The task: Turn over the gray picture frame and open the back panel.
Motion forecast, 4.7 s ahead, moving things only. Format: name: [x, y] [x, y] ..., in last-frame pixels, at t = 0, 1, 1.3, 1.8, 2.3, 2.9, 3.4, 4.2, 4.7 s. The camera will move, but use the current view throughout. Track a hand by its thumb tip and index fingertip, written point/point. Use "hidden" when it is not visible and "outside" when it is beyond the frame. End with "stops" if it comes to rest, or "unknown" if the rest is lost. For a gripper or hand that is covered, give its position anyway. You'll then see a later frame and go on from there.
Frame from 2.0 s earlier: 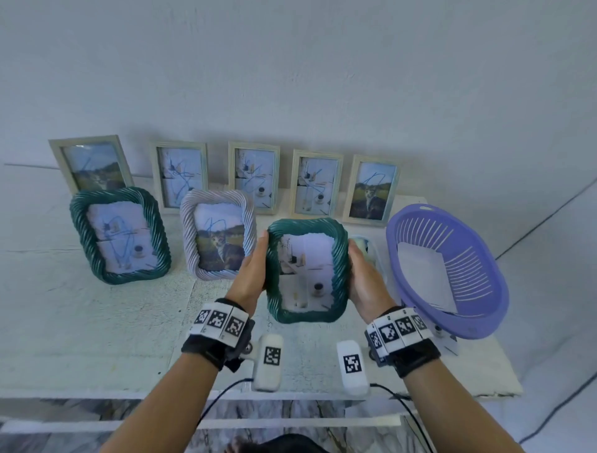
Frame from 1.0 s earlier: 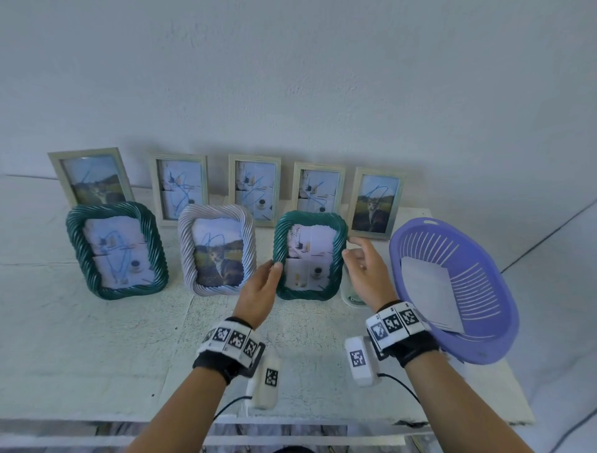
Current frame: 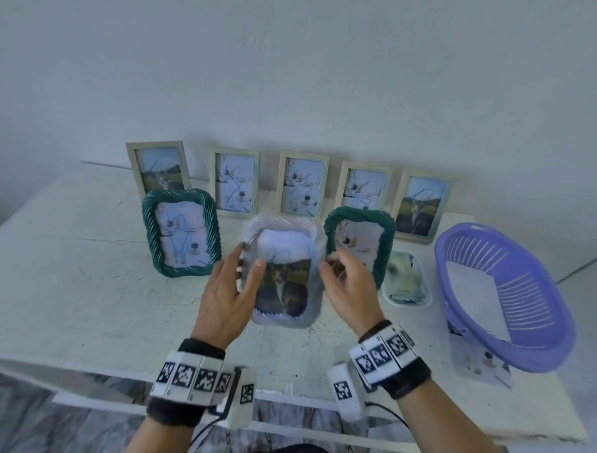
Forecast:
gray rope-pattern picture frame: [283, 271] [372, 354] [357, 357] [350, 355] stops
brown cardboard back panel: hidden [416, 373] [388, 370] [370, 360] [364, 360] [359, 360] stops
left hand: [259, 265]/[246, 243] [363, 339]/[347, 322] [318, 340]/[321, 336] [312, 341]/[313, 339] [323, 321]/[314, 319] [322, 310]/[311, 312] [349, 370]/[312, 306] [342, 362]/[312, 310] [322, 385]/[315, 327]
right hand: [321, 264]/[323, 271] [417, 320]/[404, 331] [400, 335]/[395, 331] [379, 334]/[367, 313] [364, 349]/[363, 326] [362, 351]/[361, 326] [398, 390]/[372, 394] [382, 388]/[356, 362] [374, 384]/[359, 367]

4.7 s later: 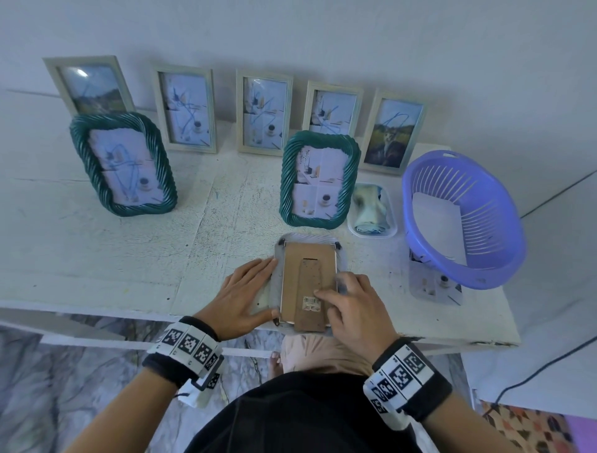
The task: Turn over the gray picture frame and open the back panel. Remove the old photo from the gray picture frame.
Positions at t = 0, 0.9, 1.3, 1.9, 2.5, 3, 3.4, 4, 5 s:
gray rope-pattern picture frame: [309, 284] [310, 282] [313, 283] [312, 282] [312, 283] [319, 283] [333, 281] stops
brown cardboard back panel: [309, 285] [362, 271] [375, 283] [383, 287] stops
cat photo print with white back: hidden [310, 285] [310, 285] [311, 283] [317, 262] [394, 289] [439, 313] [440, 283] [440, 281]
left hand: [280, 310]/[276, 259] [279, 310]/[282, 276] [279, 310]/[282, 276] [280, 309]/[282, 274] [279, 309]/[283, 275] [281, 294]/[283, 265] [402, 254]/[419, 232] [423, 245]/[426, 236] [427, 255]/[421, 241]
right hand: [332, 308]/[319, 294] [378, 278]/[364, 256] [368, 284]/[370, 273] [302, 329]/[309, 309] [329, 306]/[307, 266] [409, 320]/[401, 291] [450, 363]/[444, 333] [452, 301]/[443, 281] [433, 228]/[435, 208]

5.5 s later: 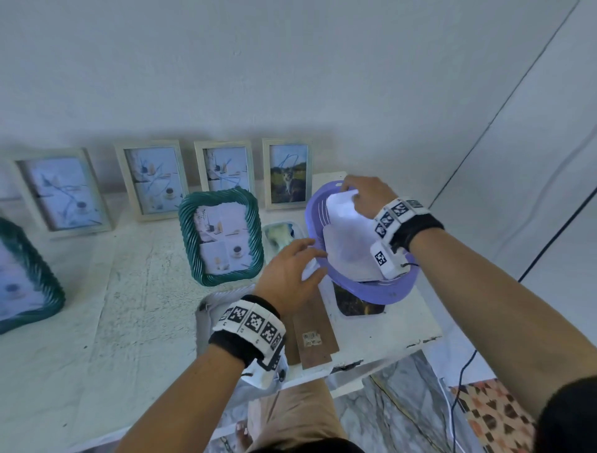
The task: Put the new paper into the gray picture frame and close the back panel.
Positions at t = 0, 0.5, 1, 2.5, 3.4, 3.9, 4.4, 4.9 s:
gray rope-pattern picture frame: [229, 336] [229, 336] [233, 351] stops
brown cardboard back panel: [310, 332] [310, 332] [310, 332] [295, 323] [227, 351] [225, 353] [227, 355] [230, 357]
cat photo print with white back: [353, 234] [285, 268] [240, 342] [239, 343] hidden hidden hidden hidden
left hand: [324, 268]/[326, 255] [250, 263]/[256, 256] [196, 348]/[196, 335] [205, 362]/[206, 342] [203, 363]/[207, 344] [206, 362]/[206, 340] [234, 377]/[226, 338] [235, 376]/[226, 338]
right hand: [360, 196]/[346, 194] [302, 226]/[295, 204] [271, 332]/[266, 321] [290, 321]/[316, 311] [222, 347]/[251, 325] [223, 343]/[252, 328] [275, 385]/[287, 375] [274, 377]/[282, 373]

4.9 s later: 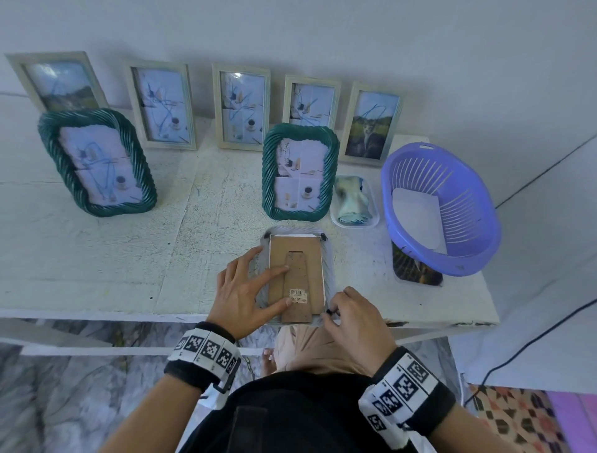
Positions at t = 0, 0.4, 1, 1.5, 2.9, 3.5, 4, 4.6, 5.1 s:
left hand: [290, 300]/[285, 267] [289, 300]/[285, 266] [262, 287]/[263, 276] [263, 323]/[267, 311] [292, 278]/[294, 265] [272, 251]/[267, 236] [272, 247]/[269, 234] [269, 244]/[273, 236] [262, 255]/[261, 241]
right hand: [322, 311]/[330, 310] [323, 317]/[326, 317] [291, 331]/[291, 297] [293, 330]/[289, 298] [328, 254]/[318, 237] [326, 270]/[324, 272] [328, 282]/[318, 280] [326, 283]/[320, 281] [320, 278]/[318, 259]

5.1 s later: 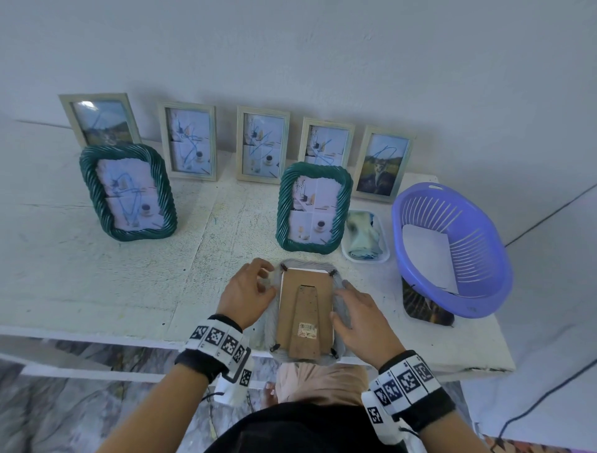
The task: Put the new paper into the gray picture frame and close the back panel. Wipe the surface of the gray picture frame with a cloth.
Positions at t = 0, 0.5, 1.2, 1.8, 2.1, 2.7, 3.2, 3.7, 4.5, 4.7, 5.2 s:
gray rope-pattern picture frame: [305, 312] [306, 293] [305, 304] stops
pale green cloth: [364, 235] [364, 235] [364, 235] [360, 222] [351, 245] [300, 276] [292, 293] [296, 304] [309, 282] [309, 323] [297, 322]
left hand: [274, 286]/[274, 272] [298, 263]/[293, 245] [276, 312]/[282, 294] [278, 313]/[283, 294] [273, 295]/[276, 273] [282, 315]/[289, 266] stops
right hand: [331, 313]/[329, 292] [305, 288]/[308, 265] [338, 300]/[342, 301] [361, 233]/[363, 222] [354, 254]/[352, 236] [301, 288]/[296, 279] [295, 303]/[287, 294] [302, 315]/[289, 306] [315, 285]/[311, 280] [316, 332]/[302, 321] [305, 343]/[299, 334]

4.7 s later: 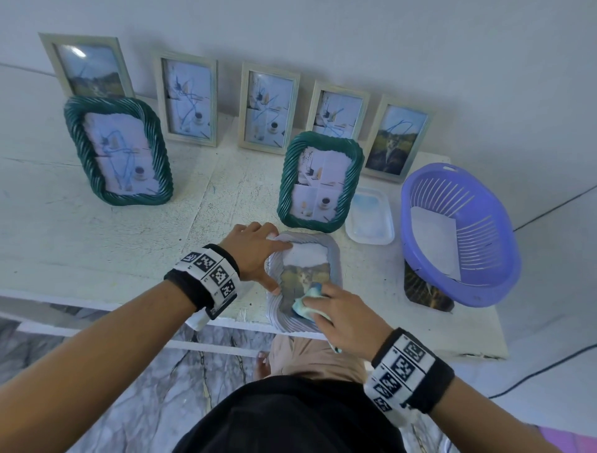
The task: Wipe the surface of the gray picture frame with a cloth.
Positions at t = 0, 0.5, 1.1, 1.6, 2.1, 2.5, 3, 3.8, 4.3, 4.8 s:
gray rope-pattern picture frame: [304, 282] [305, 282] [303, 282] [304, 282] [305, 284] [305, 283] [306, 283] [296, 257] [293, 248] [315, 253]
brown cardboard back panel: hidden hidden hidden hidden hidden hidden hidden [302, 264] [316, 242] hidden
cat photo print with white back: [304, 279] [305, 277] [302, 278] [303, 272] [305, 282] [306, 281] [306, 281] hidden hidden [314, 252]
pale green cloth: [308, 302] [296, 300] [313, 293] [298, 287] [348, 264] [370, 197] [372, 213] stops
left hand: [281, 290]/[291, 242] [280, 291]/[290, 242] [282, 291]/[290, 242] [282, 291]/[290, 242] [281, 290]/[291, 241] [283, 289]/[292, 241] [282, 288]/[282, 240] [300, 233]/[304, 229] [299, 234]/[274, 201] [272, 215]/[285, 223]
right hand: [314, 310]/[300, 299] [303, 321]/[297, 312] [321, 296]/[309, 290] [303, 294]/[291, 284] [350, 263]/[341, 250] [370, 214]/[368, 199] [342, 265]/[344, 260] [301, 263]/[305, 245] [325, 249]/[319, 241] [363, 210]/[334, 211]

